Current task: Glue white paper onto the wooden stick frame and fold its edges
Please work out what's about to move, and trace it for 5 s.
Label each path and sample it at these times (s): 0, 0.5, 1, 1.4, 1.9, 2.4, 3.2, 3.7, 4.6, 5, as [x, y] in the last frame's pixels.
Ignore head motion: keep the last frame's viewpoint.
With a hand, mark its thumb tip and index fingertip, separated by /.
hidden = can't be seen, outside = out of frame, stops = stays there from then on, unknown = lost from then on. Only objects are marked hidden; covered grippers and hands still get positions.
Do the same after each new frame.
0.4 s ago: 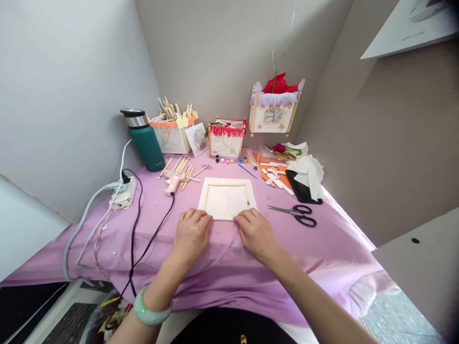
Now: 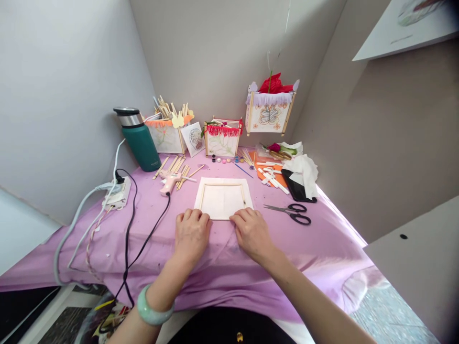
left hand: [210, 219]/[208, 220] [209, 216]/[211, 215] [218, 217]/[219, 220] [217, 217]/[218, 220] [220, 217]/[223, 217] [221, 216]/[224, 219] [192, 201]/[192, 203] [192, 196]/[191, 198] [194, 183]/[197, 185] [196, 211]/[201, 204]
right hand: [237, 223]/[231, 222] [261, 209]/[253, 206] [238, 217]/[238, 220] [238, 216]/[237, 220] [239, 216]/[235, 214] [230, 217]/[229, 221] [246, 181]/[243, 181] [248, 182]/[246, 182] [261, 211]/[258, 211] [209, 199]/[205, 196]

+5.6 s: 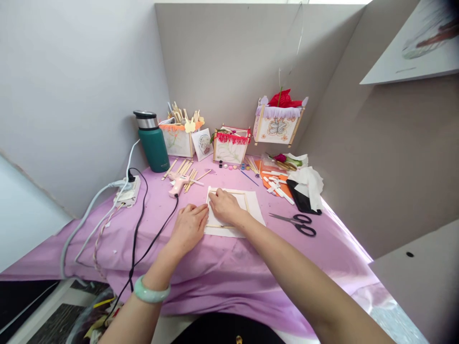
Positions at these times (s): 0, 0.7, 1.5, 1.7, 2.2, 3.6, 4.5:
left hand: [207, 215]/[212, 210] [206, 217]/[209, 212] [199, 230]/[204, 228] [200, 232]/[205, 232] [204, 227]/[204, 229] [201, 226]/[207, 224] [199, 225]/[207, 223]
right hand: [210, 201]/[210, 199] [259, 225]/[255, 226] [262, 233]/[257, 233] [262, 240]/[259, 242] [261, 232]/[261, 236] [228, 225]/[227, 230] [228, 225]/[227, 228]

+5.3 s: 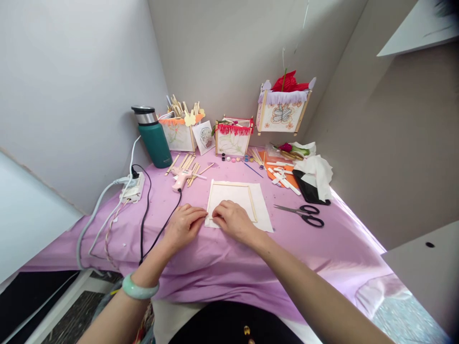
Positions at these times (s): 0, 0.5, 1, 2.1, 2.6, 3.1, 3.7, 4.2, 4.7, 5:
left hand: [203, 217]/[209, 214] [204, 218]/[209, 217] [205, 218]/[210, 217] [207, 222]/[209, 223] [203, 223]/[207, 224] [204, 221]/[207, 221] stops
right hand: [214, 218]/[214, 219] [215, 217]/[213, 221] [212, 217]/[212, 218] [263, 217]/[262, 221] [263, 228]/[257, 222] [260, 221]/[258, 223] [258, 219]/[258, 222] stops

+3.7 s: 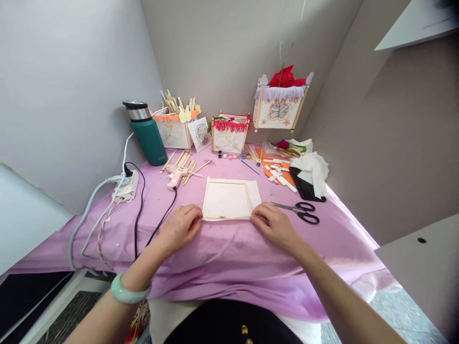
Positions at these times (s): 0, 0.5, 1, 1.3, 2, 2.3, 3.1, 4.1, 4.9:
pink hot glue gun: [177, 176] [177, 176] [177, 176] [177, 176] [177, 176] [177, 176] [177, 176] [177, 176] [162, 172]
left hand: [199, 219]/[202, 219] [199, 216]/[202, 215] [202, 214]/[203, 218] [203, 214]/[202, 217] [202, 211]/[201, 212] [203, 209]/[206, 209] [221, 228]/[223, 217] [218, 229]/[222, 216] [167, 174]/[160, 170]
right hand: [254, 217]/[254, 220] [251, 215]/[251, 219] [251, 214]/[251, 219] [252, 214]/[252, 217] [226, 219]/[225, 220] [222, 220]/[220, 221] [257, 236]/[253, 213] [220, 233]/[226, 207] [234, 237]/[227, 228]

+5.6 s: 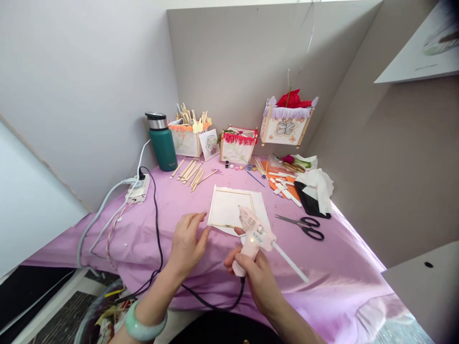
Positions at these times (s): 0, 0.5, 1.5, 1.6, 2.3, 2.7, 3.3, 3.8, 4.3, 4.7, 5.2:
pink hot glue gun: [255, 235] [234, 237] [228, 234] [228, 233] [238, 237] [247, 238] [263, 241] [274, 243] [282, 244] [283, 245] [286, 241]
left hand: [206, 227]/[208, 216] [208, 234]/[211, 229] [208, 235]/[211, 231] [207, 235]/[211, 230] [208, 235]/[211, 230] [208, 235]/[211, 230] [208, 235]/[212, 230] [208, 236]/[211, 230] [208, 236]/[212, 231] [208, 236]/[211, 230] [220, 242]/[225, 235]
right hand: [236, 251]/[233, 233] [223, 247]/[216, 246] [218, 241]/[217, 253] [217, 241]/[216, 254] [227, 243]/[228, 259] [236, 244]/[237, 259] [252, 245]/[253, 262] [264, 246]/[263, 264] [271, 245]/[271, 264] [273, 247]/[273, 273] [278, 246]/[263, 242]

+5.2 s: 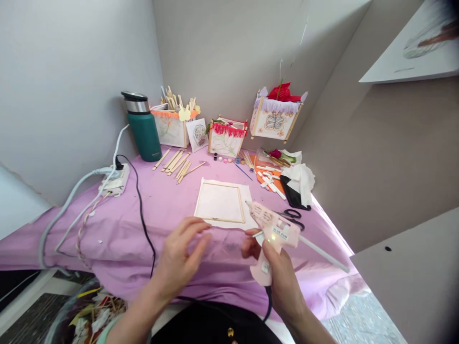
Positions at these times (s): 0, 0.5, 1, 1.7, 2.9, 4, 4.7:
pink hot glue gun: [273, 233] [183, 158] [172, 170] stops
left hand: [207, 235]/[211, 228] [183, 174]/[180, 175] [186, 202]/[186, 203] [194, 222]/[194, 220] [194, 211]/[195, 213] [220, 230]/[222, 217] [224, 234]/[224, 218]
right hand: [264, 238]/[249, 234] [228, 219]/[221, 219] [223, 228]/[222, 227] [216, 222]/[219, 220] [215, 213]/[216, 215] [249, 220]/[251, 224] [247, 213]/[251, 217]

